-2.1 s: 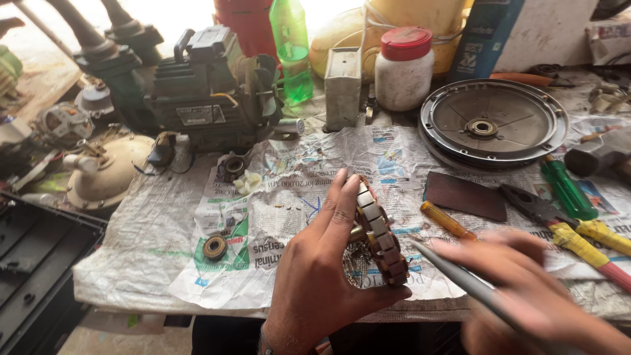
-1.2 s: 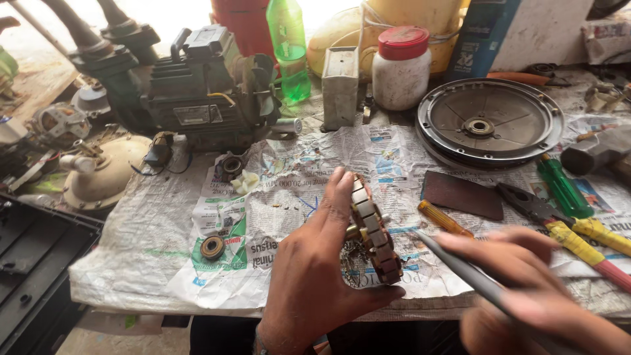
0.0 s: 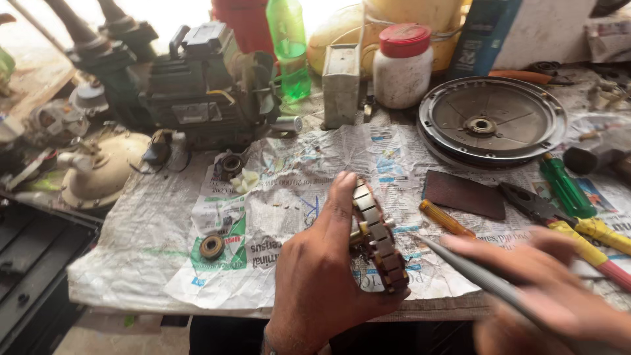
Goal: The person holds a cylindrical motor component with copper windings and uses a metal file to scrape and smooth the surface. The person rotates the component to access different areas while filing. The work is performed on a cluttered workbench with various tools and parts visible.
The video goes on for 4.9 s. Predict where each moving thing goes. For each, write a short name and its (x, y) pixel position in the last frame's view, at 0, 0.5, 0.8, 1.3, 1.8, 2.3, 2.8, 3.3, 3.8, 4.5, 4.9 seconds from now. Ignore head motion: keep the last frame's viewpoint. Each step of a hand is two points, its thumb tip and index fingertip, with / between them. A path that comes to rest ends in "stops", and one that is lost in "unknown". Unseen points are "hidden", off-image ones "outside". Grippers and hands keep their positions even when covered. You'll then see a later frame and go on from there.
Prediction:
gray metal file: (495, 288) (494, 248) (479, 238) (508, 275) (525, 281) (518, 275) (482, 254) (501, 289) (515, 328) (499, 308) (481, 277)
left hand: (400, 276)/(342, 170) (406, 281)/(356, 174) (404, 278)/(358, 173) (402, 281)/(359, 177) (401, 283)/(360, 177) (396, 292)/(370, 182) (394, 293)/(369, 184) (392, 284)/(358, 176) (397, 298)/(342, 181) (405, 290)/(336, 171) (399, 287)/(324, 171)
right hand: (479, 279)/(454, 242) (464, 263)/(479, 234) (457, 273)/(437, 226) (455, 263)/(448, 244) (466, 265)/(464, 241) (501, 262)/(470, 247) (453, 258)/(455, 238) (479, 282)/(460, 245) (467, 306)/(475, 302) (464, 308)/(448, 263) (449, 277)/(437, 245)

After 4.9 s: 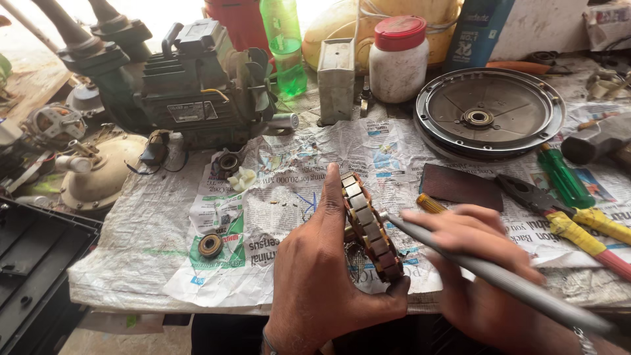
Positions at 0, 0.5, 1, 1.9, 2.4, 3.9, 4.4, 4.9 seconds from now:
gray metal file: (481, 269) (487, 282) (511, 308) (514, 310) (476, 271) (470, 271) (473, 292) (477, 294)
right hand: (449, 270)/(436, 238) (457, 279)/(468, 264) (475, 270)/(475, 249) (475, 277)/(478, 269) (457, 272)/(441, 256) (431, 270)/(439, 252) (437, 270)/(450, 262) (452, 289)/(435, 238)

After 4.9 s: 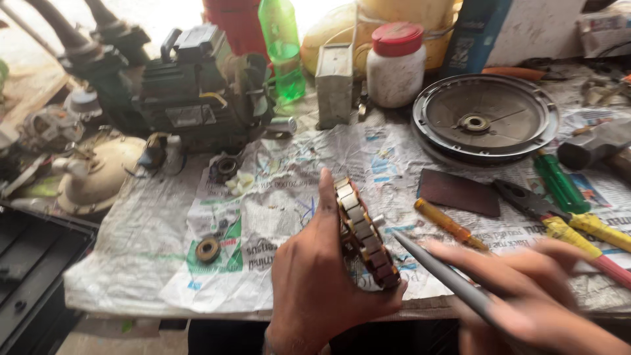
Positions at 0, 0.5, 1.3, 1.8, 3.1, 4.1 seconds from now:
gray metal file: (475, 299) (473, 285) (521, 318) (491, 281) (484, 295) (488, 302)
left hand: (398, 279)/(309, 171) (400, 274)/(316, 170) (404, 284)/(324, 168) (401, 280)/(318, 171) (398, 273)/(321, 166) (414, 289)/(329, 173)
right hand: (450, 293)/(433, 242) (436, 272)/(453, 272) (483, 274)/(468, 264) (445, 267)/(462, 257) (460, 277)/(490, 261) (455, 296)/(477, 267)

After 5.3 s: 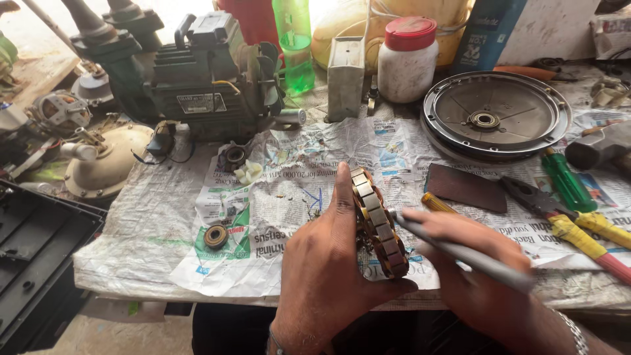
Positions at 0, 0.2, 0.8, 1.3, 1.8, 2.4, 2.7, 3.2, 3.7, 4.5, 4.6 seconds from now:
gray metal file: (463, 252) (489, 287) (497, 292) (502, 297) (492, 281) (488, 283) (497, 286) (469, 266) (496, 291) (486, 293) (511, 316)
left hand: (411, 289)/(335, 160) (410, 291)/(332, 163) (405, 275)/(331, 161) (402, 266)/(329, 161) (402, 268)/(326, 161) (407, 265)/(331, 158) (409, 264)/(333, 158) (401, 267)/(330, 160) (400, 266)/(331, 163) (411, 272)/(325, 164) (413, 276)/(329, 168)
right hand: (443, 266)/(449, 221) (467, 278)/(476, 222) (514, 301)/(454, 251) (519, 297)/(459, 246) (453, 270)/(465, 248) (456, 267)/(473, 249) (453, 270)/(450, 232) (532, 298)/(468, 247) (484, 293)/(437, 245) (461, 285)/(432, 248) (475, 315)/(493, 300)

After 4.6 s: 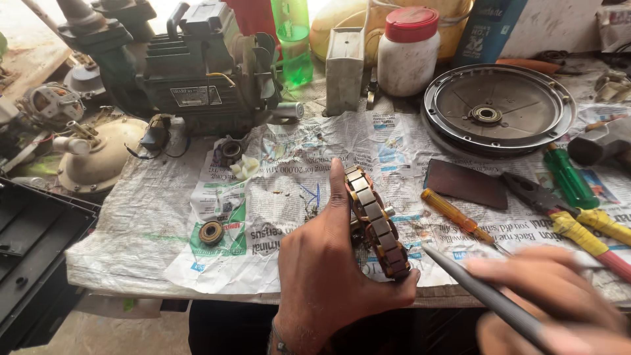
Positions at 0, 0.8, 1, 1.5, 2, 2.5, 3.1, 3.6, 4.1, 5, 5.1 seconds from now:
motor stator with copper windings: (377, 222) (376, 219) (373, 219) (378, 217) (372, 215) (370, 222) (367, 218) (371, 215) (372, 209) stops
gray metal file: (511, 313) (495, 280) (468, 255) (503, 290) (499, 294) (457, 247) (478, 265) (476, 276) (489, 289) (482, 280) (458, 248)
left hand: (412, 273)/(327, 163) (413, 267)/(324, 160) (410, 265)/(322, 160) (414, 267)/(329, 162) (411, 265)/(327, 160) (407, 270)/(326, 164) (408, 264)/(324, 163) (410, 263)/(327, 163) (416, 259)/(332, 164) (404, 263)/(333, 168) (401, 259)/(357, 184)
right hand: (474, 311)/(493, 297) (475, 276)/(487, 268) (446, 264)/(451, 253) (487, 299)/(463, 293) (453, 283)/(486, 269) (434, 253)/(442, 239) (450, 257)/(471, 248) (442, 265)/(472, 264) (460, 269)/(507, 265) (451, 261)/(483, 254) (425, 248)/(432, 234)

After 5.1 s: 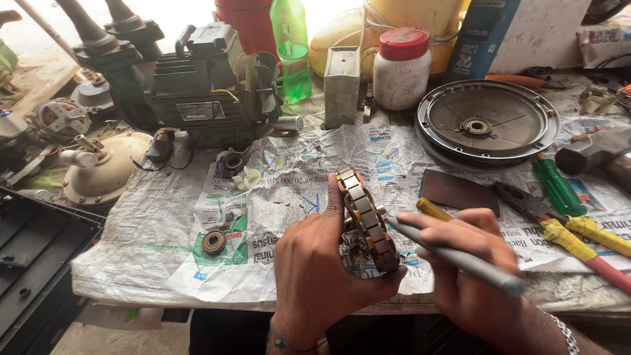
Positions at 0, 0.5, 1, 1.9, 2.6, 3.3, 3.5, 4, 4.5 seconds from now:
gray metal file: (454, 255) (485, 290) (507, 313) (507, 301) (466, 265) (479, 294) (449, 268) (464, 290) (499, 304)
left hand: (399, 267)/(354, 194) (407, 275)/(336, 179) (406, 276)/(329, 178) (404, 284)/(339, 189) (402, 283)/(354, 209) (410, 284)/(361, 203) (406, 281)/(339, 186) (408, 283)/(363, 213) (407, 284)/(357, 206)
right hand: (422, 256)/(428, 241) (460, 295)/(475, 279) (444, 269)/(461, 262) (482, 295)/(454, 267) (453, 273)/(455, 255) (474, 306)/(436, 260) (442, 280)/(446, 257) (443, 277)/(423, 244) (444, 268)/(455, 257)

